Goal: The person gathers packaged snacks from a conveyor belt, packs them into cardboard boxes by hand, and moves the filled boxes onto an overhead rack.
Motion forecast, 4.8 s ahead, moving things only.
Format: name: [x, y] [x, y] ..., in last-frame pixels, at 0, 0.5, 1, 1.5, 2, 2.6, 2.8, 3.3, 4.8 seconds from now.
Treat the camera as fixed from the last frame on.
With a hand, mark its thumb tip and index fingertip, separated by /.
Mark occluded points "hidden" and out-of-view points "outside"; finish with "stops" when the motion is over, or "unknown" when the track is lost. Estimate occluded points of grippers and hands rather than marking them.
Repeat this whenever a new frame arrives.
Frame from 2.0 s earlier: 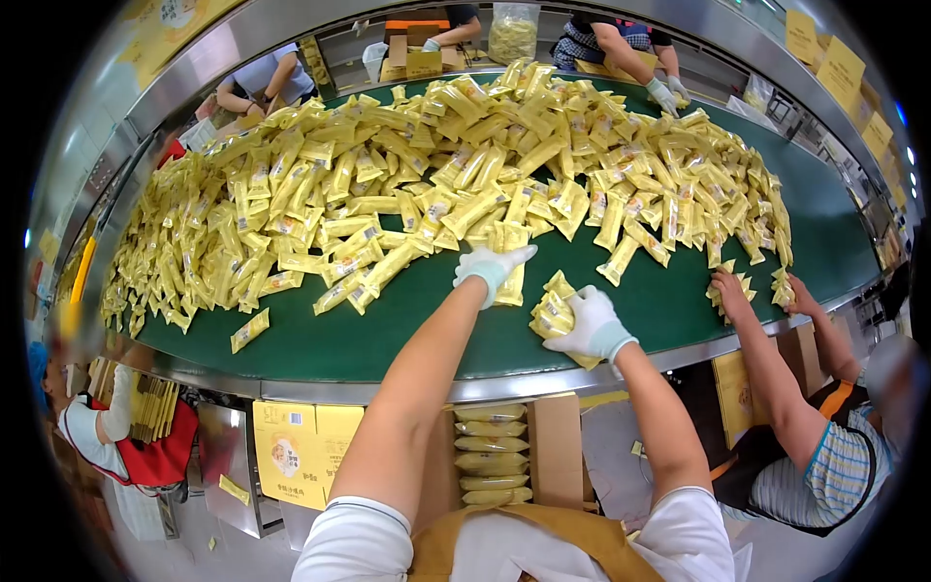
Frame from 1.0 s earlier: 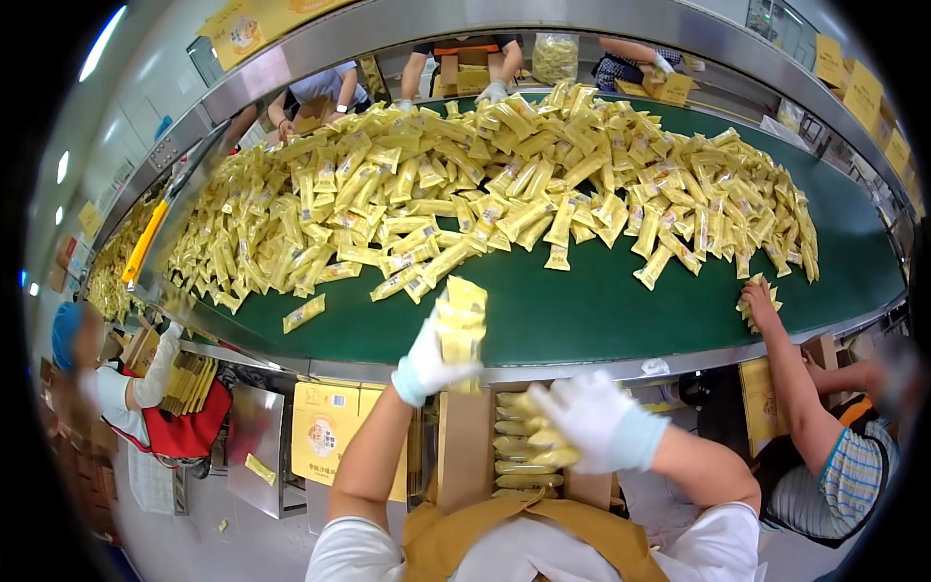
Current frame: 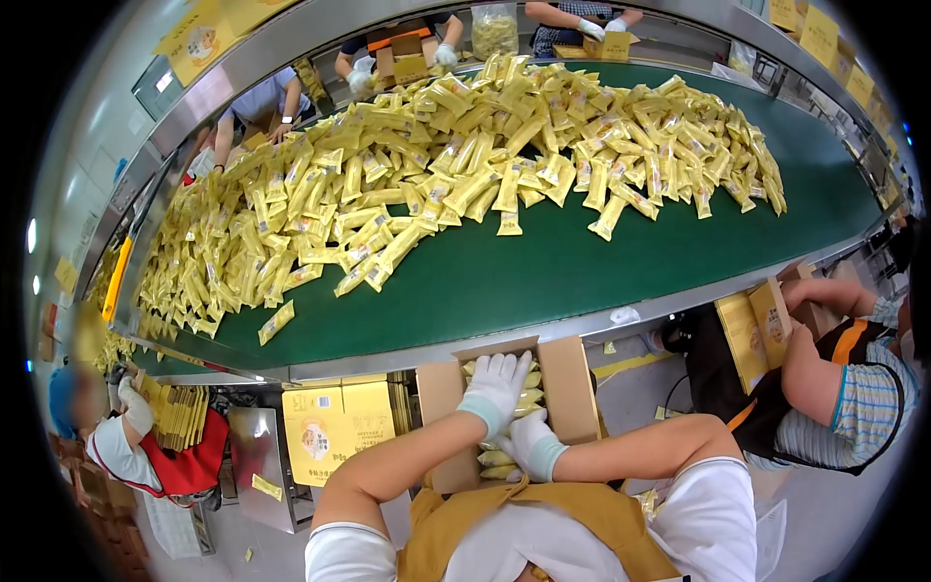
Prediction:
bunch of yellow snack packets: [499, 455] [511, 438] stops
bunch of yellow snack packets: hidden [392, 246] [433, 259] [452, 305] [450, 304] [468, 312] [471, 293] [438, 291] [461, 330]
bunch of yellow snack packets: hidden [608, 209] [572, 210] [561, 271] [546, 269] [560, 274] [566, 253] [566, 252] [498, 448]
left hand: [510, 403]/[521, 355] [408, 265]/[394, 243] [451, 268]/[440, 239] [446, 309]/[436, 284] [436, 310]/[424, 292] [478, 306]/[447, 293] [478, 310]/[457, 290] [432, 307]/[427, 289] [459, 370]/[437, 308]
right hand: [515, 476]/[497, 433] [599, 218]/[603, 200] [542, 226]/[551, 196] [575, 308]/[588, 262] [555, 287]/[563, 264] [578, 281]/[574, 272] [586, 250]/[575, 240] [584, 255]/[579, 246] [504, 471]/[480, 429]

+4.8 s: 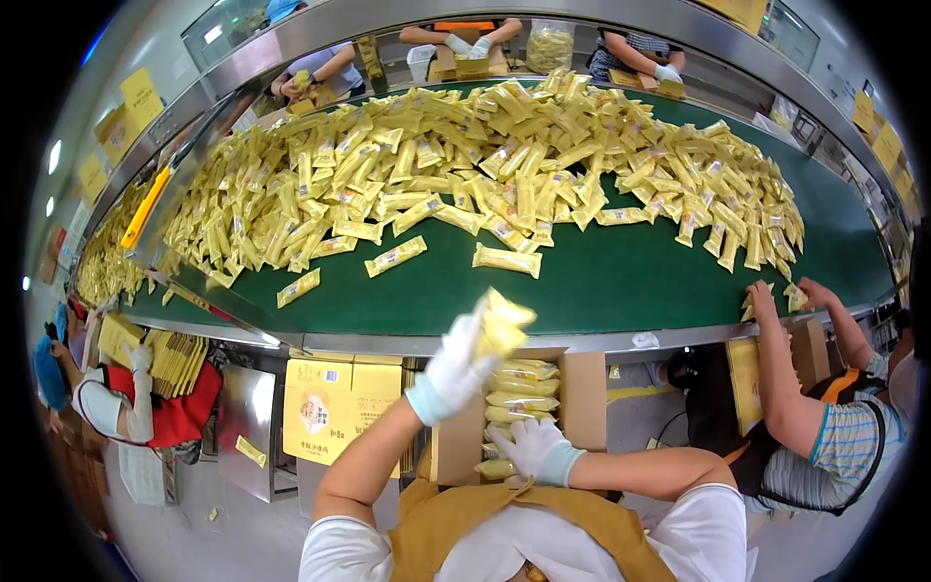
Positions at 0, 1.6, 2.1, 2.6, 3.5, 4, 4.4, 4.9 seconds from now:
bunch of yellow snack packets: [499, 326] [583, 334] hidden hidden hidden hidden hidden hidden
bunch of yellow snack packets: [509, 448] [531, 368] hidden hidden hidden hidden hidden hidden
open yellow cardboard box: [521, 418] [554, 351] outside hidden hidden hidden hidden hidden
yellow cardboard box: hidden [517, 415] [517, 415] [517, 415] [520, 416] [575, 418] [553, 432] [529, 421]
left hand: [495, 363]/[485, 299] [538, 431]/[500, 365] [489, 8]/outside outside [443, 381]/[428, 366] [487, 494]/[525, 490] [492, 492]/[489, 476] [527, 412]/[533, 377]
right hand: [511, 471]/[494, 427] [628, 325]/[635, 331] outside outside [616, 381]/[616, 366] [677, 382]/[684, 360] [627, 417]/[630, 398] [584, 480]/[587, 401]

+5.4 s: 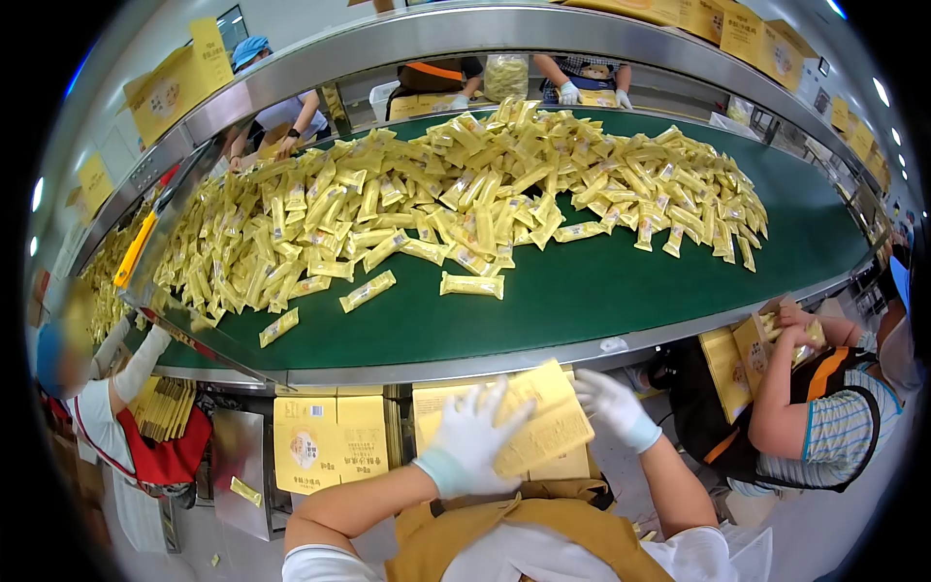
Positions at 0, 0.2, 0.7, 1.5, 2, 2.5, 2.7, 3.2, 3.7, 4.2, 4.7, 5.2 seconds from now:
yellow cardboard box: [521, 425] [520, 388] [526, 429] [507, 428] stops
bunch of yellow snack packets: hidden hidden hidden hidden hidden [461, 322] [465, 335] [468, 333] [452, 341] [462, 303] [431, 331] [429, 338]
bunch of yellow snack packets: hidden hidden hidden hidden hidden [547, 251] [558, 272] [606, 307] [587, 288] [558, 265] [580, 292] [582, 279]
left hand: [515, 476]/[517, 394] [470, 415]/[450, 337] [471, 432]/[478, 433] [461, 409]/[447, 383] [476, 222]/[462, 215] [464, 286]/[460, 271] [457, 333]/[459, 306] [453, 343]/[461, 321] [446, 353]/[446, 333] [449, 308]/[461, 292] [433, 353]/[428, 309] [433, 361]/[421, 309]
right hand: [582, 409]/[582, 373] [597, 382]/[592, 366] [564, 438]/[583, 388] [550, 385]/[560, 359] [512, 209]/[525, 200] [524, 271]/[536, 251] [544, 305]/[547, 275] [614, 326]/[623, 298] [579, 301]/[598, 293] [556, 281]/[572, 269] [581, 319]/[594, 275] [567, 295]/[580, 278]

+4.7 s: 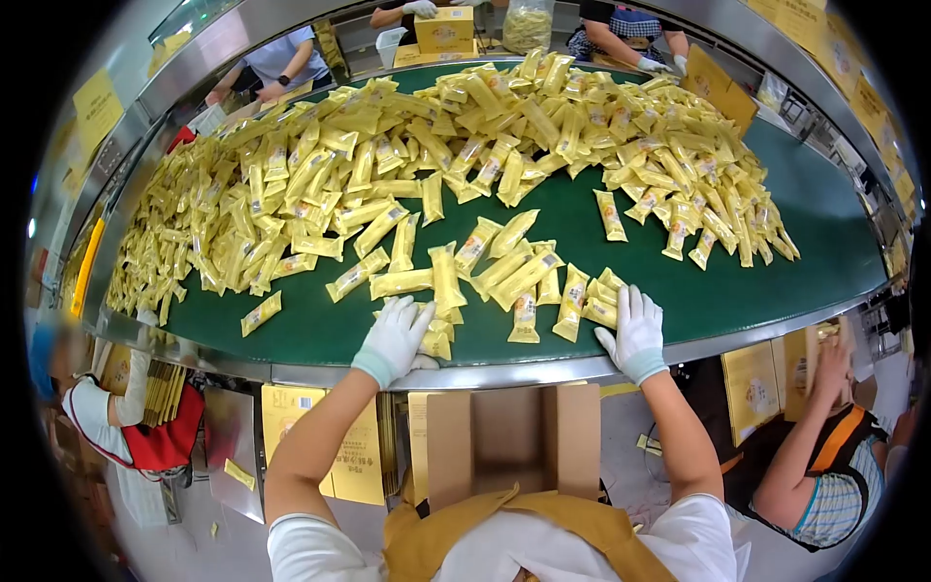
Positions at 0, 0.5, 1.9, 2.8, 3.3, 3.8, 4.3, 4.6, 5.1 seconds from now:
bunch of yellow snack packets: [431, 335] [428, 341] [411, 311] [534, 452] [509, 417] stops
bunch of yellow snack packets: [607, 300] [613, 289] [578, 324] [497, 487] [496, 484] [509, 463] stops
bunch of yellow snack packets: hidden hidden [441, 289] [441, 289] [441, 289] [449, 293] [477, 232] [470, 237] [519, 250]
bunch of yellow snack packets: hidden hidden [527, 278] [527, 278] [527, 278] [526, 279] [553, 258] [560, 273] [557, 292]
left hand: [432, 360]/[428, 310] [431, 371]/[420, 307] [428, 341]/[383, 277] [532, 477]/[540, 400] [519, 426]/[535, 388] [459, 317]/[478, 300] [476, 249]/[462, 228] [471, 256]/[455, 241] [513, 273]/[501, 251]
right hand: [604, 330]/[627, 283] [596, 311]/[609, 284] [577, 360]/[599, 288] [500, 498]/[479, 454] [505, 500]/[509, 467] [558, 290]/[540, 264] [548, 265]/[570, 249] [560, 291]/[576, 276] [579, 292]/[571, 283]

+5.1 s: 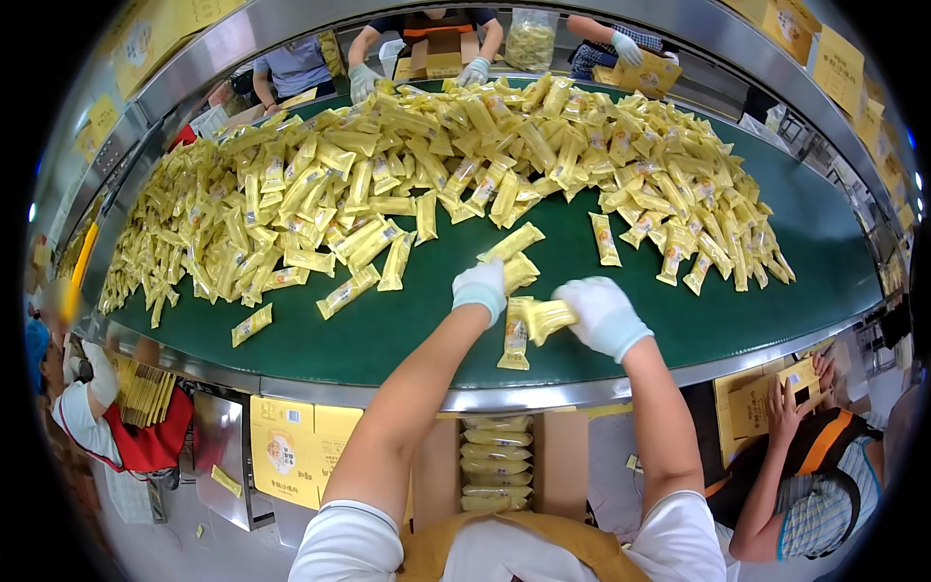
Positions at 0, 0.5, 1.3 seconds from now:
bunch of yellow snack packets: [512, 272] [440, 298] [394, 268]
bunch of yellow snack packets: [548, 317] [532, 329] [505, 259]
left hand: [505, 297]/[493, 274] [435, 319]/[427, 286] [409, 257]/[405, 256]
right hand: [570, 319]/[562, 310] [550, 330]/[549, 323] [500, 286]/[507, 240]

